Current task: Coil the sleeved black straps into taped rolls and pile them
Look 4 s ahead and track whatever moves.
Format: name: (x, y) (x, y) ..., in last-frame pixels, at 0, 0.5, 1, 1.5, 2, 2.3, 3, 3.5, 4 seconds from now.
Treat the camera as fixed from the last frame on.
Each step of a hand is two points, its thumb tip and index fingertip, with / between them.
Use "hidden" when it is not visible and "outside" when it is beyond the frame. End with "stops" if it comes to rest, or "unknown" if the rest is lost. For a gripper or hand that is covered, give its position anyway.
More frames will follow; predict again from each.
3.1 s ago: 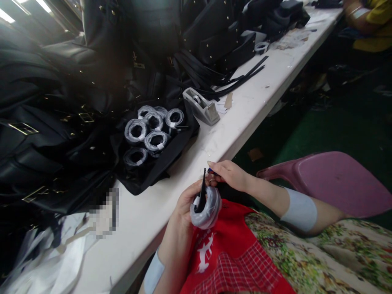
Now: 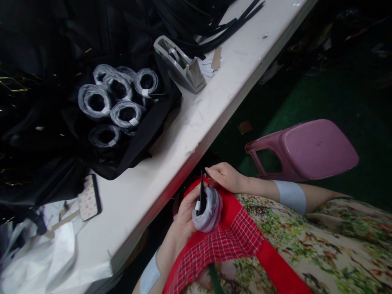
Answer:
blue lighter: (208, 174) (256, 159) (288, 164) (284, 167) (245, 122) (213, 82) (175, 113) stops
coiled black strap in plastic sleeve: (206, 209) (250, 178) (288, 177) (285, 187) (210, 182) (113, 273) (130, 262) (147, 245) (87, 290)
left hand: (205, 185)/(204, 186) (239, 169)/(241, 168) (261, 169)/(263, 167) (257, 170)/(257, 172) (218, 152)/(218, 157) (184, 164)/(190, 170) (164, 190)/(172, 185) (173, 190)/(179, 186) (140, 200)/(149, 187)
right hand: (204, 168)/(213, 185) (252, 155)/(249, 174) (278, 157)/(267, 175) (277, 157)/(262, 177) (240, 126)/(235, 125) (216, 86)/(216, 90) (178, 197)/(182, 196) (186, 196)/(190, 195) (164, 203)/(169, 196)

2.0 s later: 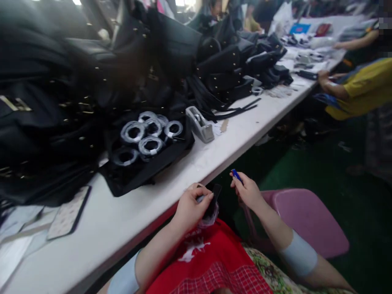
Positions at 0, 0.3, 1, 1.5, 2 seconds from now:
blue lighter: (237, 176) (220, 144) (192, 160) stops
coiled black strap in plastic sleeve: (208, 212) (144, 254) (114, 284) (130, 274) outside
left hand: (213, 196)/(213, 200) (186, 199)/(187, 206) (156, 222)/(163, 218) (162, 225)/(169, 222) (133, 225)/(144, 214)
right hand: (234, 178)/(230, 176) (221, 145)/(220, 146) (166, 234)/(169, 234) (173, 236)/(176, 237) (152, 235)/(157, 230)

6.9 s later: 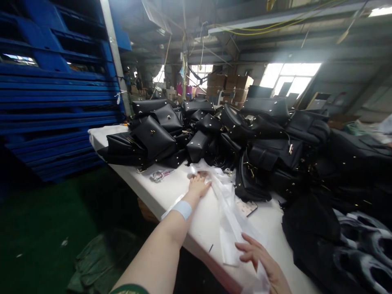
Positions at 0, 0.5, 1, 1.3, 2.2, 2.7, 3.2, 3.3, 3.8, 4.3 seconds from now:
long clear plastic sleeve: (254, 270) outside outside outside outside outside outside (180, 293) (177, 282) (185, 288)
bunch of clear plastic sleeves: (216, 186) (216, 187) (213, 191) (207, 197) (207, 197) (207, 197) (207, 197) (207, 197) (207, 197) (203, 188)
left hand: (211, 182)/(206, 175) (208, 178)/(205, 174) (206, 192)/(205, 182) (196, 269)/(199, 231) unknown

